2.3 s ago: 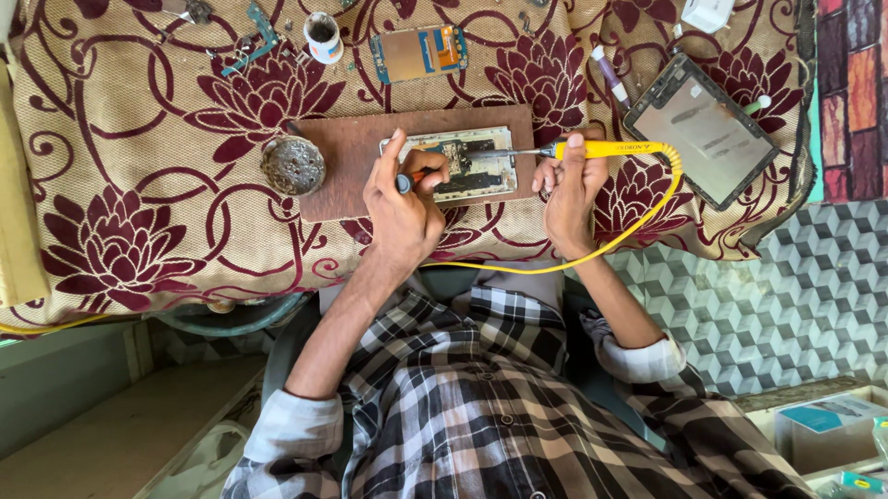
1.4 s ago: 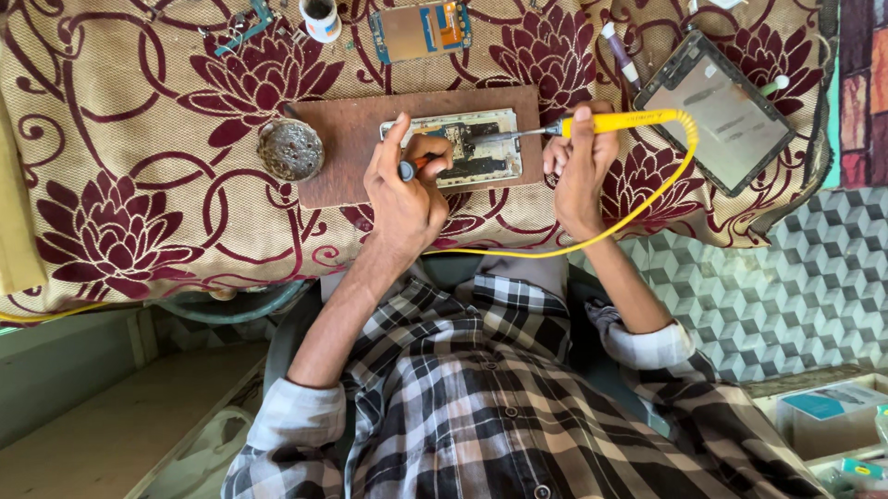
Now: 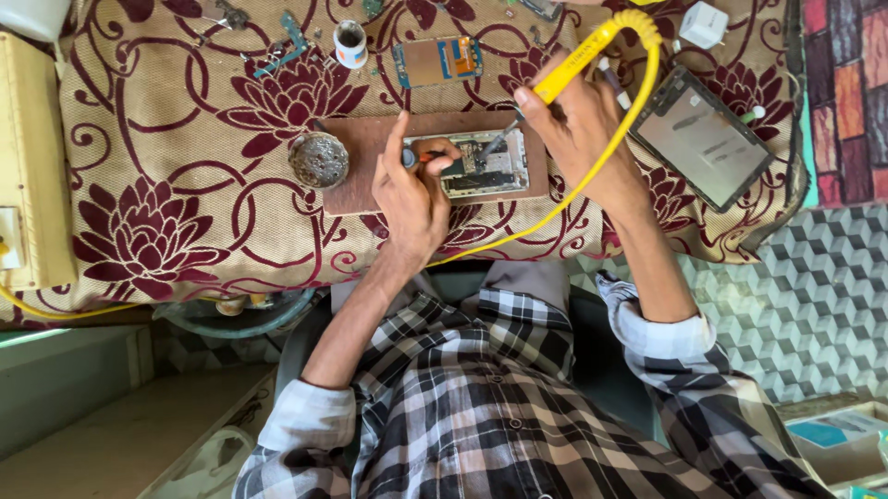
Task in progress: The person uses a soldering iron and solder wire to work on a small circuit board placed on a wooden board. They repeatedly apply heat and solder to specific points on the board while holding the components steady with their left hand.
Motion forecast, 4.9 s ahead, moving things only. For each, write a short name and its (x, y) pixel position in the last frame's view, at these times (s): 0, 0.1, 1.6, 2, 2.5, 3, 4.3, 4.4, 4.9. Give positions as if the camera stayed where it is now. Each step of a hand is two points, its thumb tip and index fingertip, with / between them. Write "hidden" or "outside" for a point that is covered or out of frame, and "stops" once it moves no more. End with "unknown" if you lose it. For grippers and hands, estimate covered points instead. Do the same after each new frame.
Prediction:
yellow soldering iron: (558, 79) (552, 75) (576, 202) (573, 207) (574, 203) (574, 206) (563, 212) stops
orange and black screwdriver: (416, 157) (412, 155) (419, 187) (386, 172) (392, 172) stops
left hand: (429, 157)/(403, 114) (425, 155)/(397, 110) (433, 180)/(422, 160) (390, 172)/(387, 149) (401, 169)/(392, 147) (390, 176)/(385, 155) (395, 172)/(386, 147) stops
right hand: (524, 97)/(539, 95) (521, 93)/(538, 87) (575, 191)/(566, 191) (572, 198)/(564, 195) (575, 194)/(566, 191) (580, 197)/(569, 195) (567, 205)/(561, 200) (565, 205)/(561, 198) (570, 207)/(568, 204)

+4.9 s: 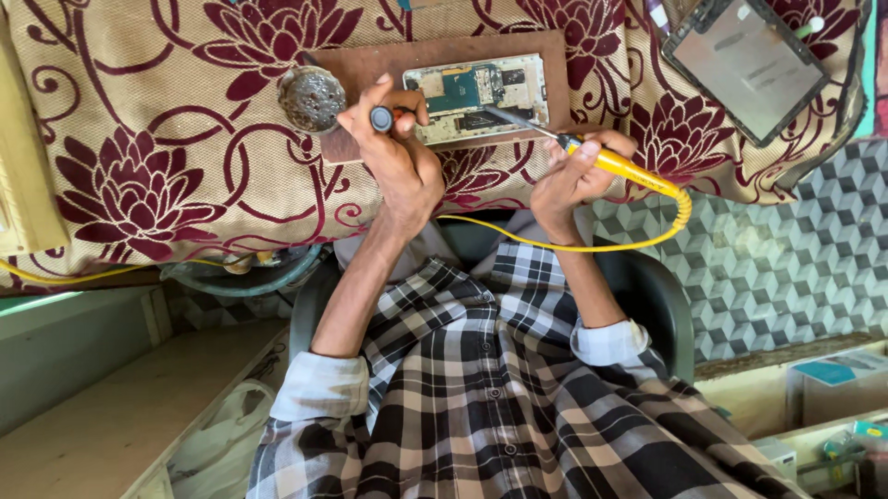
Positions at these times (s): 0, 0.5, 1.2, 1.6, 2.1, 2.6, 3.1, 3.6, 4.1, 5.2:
yellow soldering iron: (590, 152) (593, 145) (628, 102) (624, 104) (673, 126) (718, 88) (678, 104) (589, 145) (366, 163) (468, 165)
orange and black screwdriver: (388, 116) (402, 123) (382, 119) (454, 162) (467, 122) (446, 81) (436, 117) (486, 243) (577, 447) (306, 138)
opened phone with exposed circuit board: (476, 100) (470, 91) (470, 102) (480, 98) (505, 100) (507, 100) (501, 101) (473, 103) stops
round metal flux tin: (312, 98) (312, 98) (312, 98) (312, 98) (312, 98) (312, 98) (312, 98) (312, 98) (312, 98) (363, 123)
left hand: (397, 118)/(385, 77) (409, 137)/(391, 68) (391, 115)/(381, 86) (468, 160)/(465, 145) (487, 118)/(483, 109) (459, 87)/(456, 78) (441, 124)/(451, 111) (507, 313)/(488, 326) outside (372, 179)/(314, 111)
right hand: (598, 141)/(596, 139) (600, 135)/(596, 134) (654, 97)/(618, 123) (657, 94)/(626, 139) (724, 133)/(676, 165) (735, 95)/(709, 75) (684, 99)/(661, 81) (566, 128)/(554, 117) (329, 167)/(326, 136) (444, 160)/(448, 141)

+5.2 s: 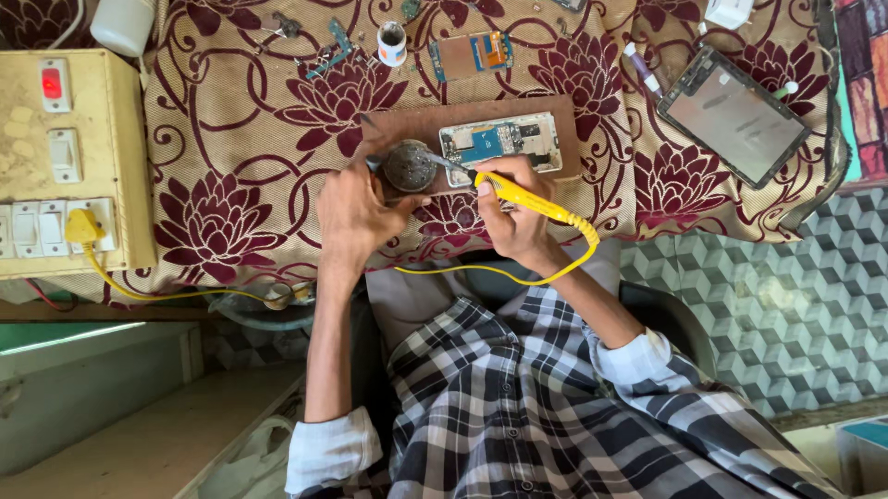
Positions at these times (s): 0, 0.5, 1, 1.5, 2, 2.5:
yellow soldering iron: (502, 189) (514, 183) (477, 188) (466, 206) (479, 199) (476, 203)
left hand: (421, 203)/(381, 149) (428, 196)/(370, 154) (441, 190)/(380, 169) (437, 187)/(382, 166) (437, 185)/(379, 166) (437, 185)/(374, 166)
right hand: (484, 184)/(488, 170) (500, 180)/(501, 165) (457, 184)/(461, 167) (450, 199)/(452, 183) (467, 192)/(466, 176) (459, 195)/(457, 179)

